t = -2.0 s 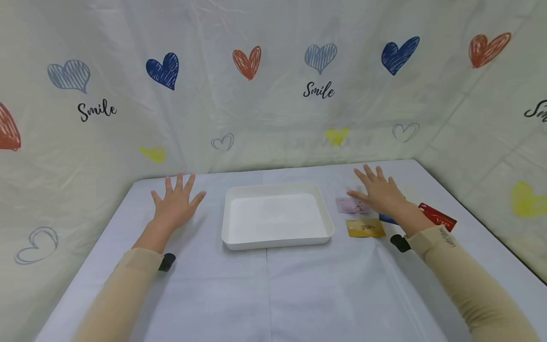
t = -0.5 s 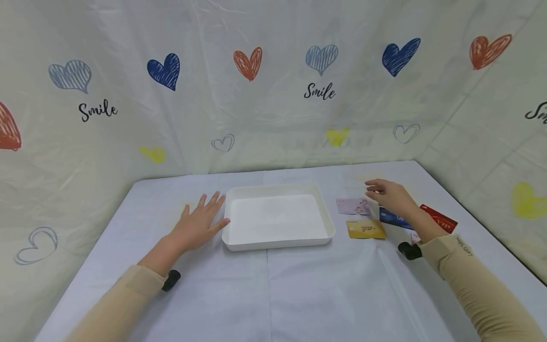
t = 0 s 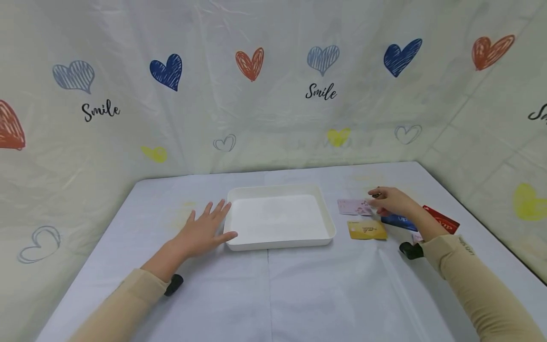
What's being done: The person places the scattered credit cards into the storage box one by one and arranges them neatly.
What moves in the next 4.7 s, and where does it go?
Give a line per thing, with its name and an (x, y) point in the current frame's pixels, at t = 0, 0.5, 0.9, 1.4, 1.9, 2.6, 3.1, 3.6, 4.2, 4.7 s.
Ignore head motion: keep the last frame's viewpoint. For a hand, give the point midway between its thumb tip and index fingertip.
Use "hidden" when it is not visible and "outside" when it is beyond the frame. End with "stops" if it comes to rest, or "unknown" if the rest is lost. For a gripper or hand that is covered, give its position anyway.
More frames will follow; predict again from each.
pale pink card: (354, 207) (354, 207) (353, 208) (353, 208) (352, 206) (352, 200) (349, 196) (338, 196) (315, 201) (300, 199)
right hand: (376, 199) (375, 202) (372, 204) (373, 205) (373, 201) (373, 194) (373, 191) (360, 190) (338, 194) (322, 191)

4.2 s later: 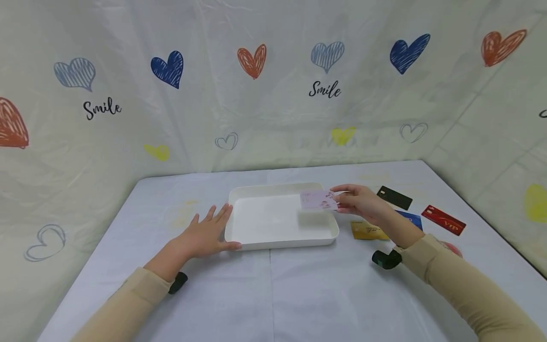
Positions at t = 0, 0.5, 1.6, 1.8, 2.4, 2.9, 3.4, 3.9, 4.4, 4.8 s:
pale pink card: (319, 200) (303, 198) (276, 201) (272, 203) (262, 203) (253, 201) (249, 198) (251, 201) stops
right hand: (341, 194) (326, 191) (297, 196) (295, 197) (283, 196) (273, 194) (269, 192) (272, 195) stops

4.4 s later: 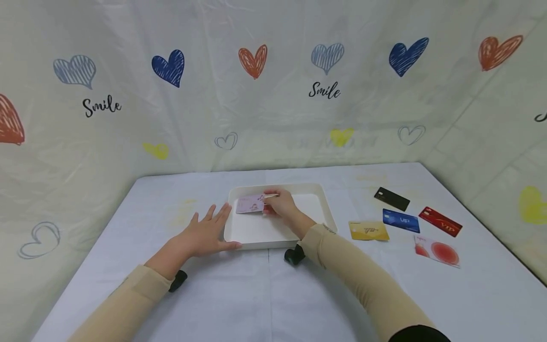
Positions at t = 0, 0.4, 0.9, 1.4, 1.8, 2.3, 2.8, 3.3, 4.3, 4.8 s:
right hand: (270, 196) (270, 198) (268, 204) (264, 208) (267, 206) (270, 206) (272, 201) (275, 202) (324, 203) (351, 207)

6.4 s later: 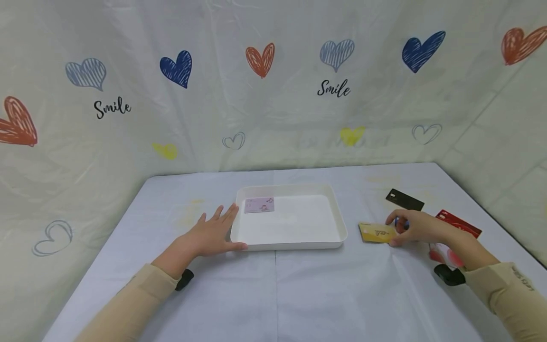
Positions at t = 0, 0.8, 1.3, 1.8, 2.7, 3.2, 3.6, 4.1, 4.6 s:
gold card: (378, 234) (378, 232) (378, 231) (379, 231) (374, 209) (350, 209) (332, 214) (318, 215) (298, 210)
right hand: (396, 236) (397, 235) (397, 232) (399, 225) (396, 204) (370, 203) (353, 210) (339, 210) (319, 207)

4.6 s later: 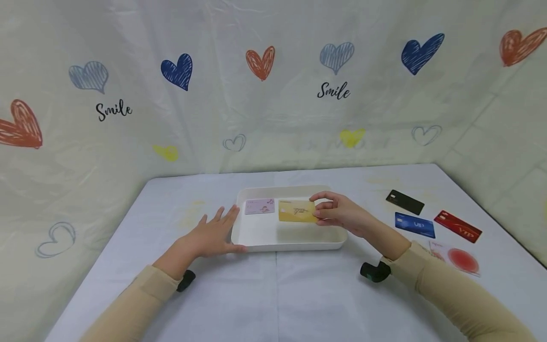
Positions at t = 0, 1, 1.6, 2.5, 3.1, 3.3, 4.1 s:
gold card: (298, 211) (272, 218) (265, 219) stops
right hand: (320, 209) (291, 213) (284, 215) (280, 216) (279, 222) stops

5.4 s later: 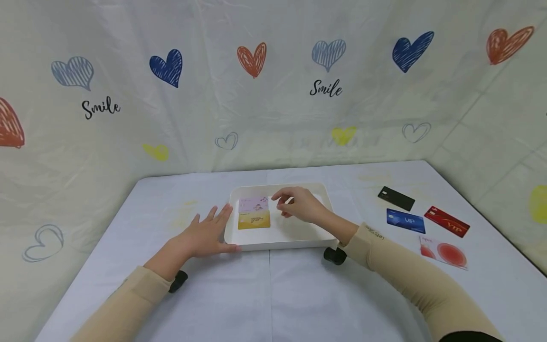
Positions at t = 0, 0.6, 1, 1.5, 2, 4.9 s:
right hand: (282, 205) (315, 196) (345, 188) (381, 177) (398, 181) (422, 195)

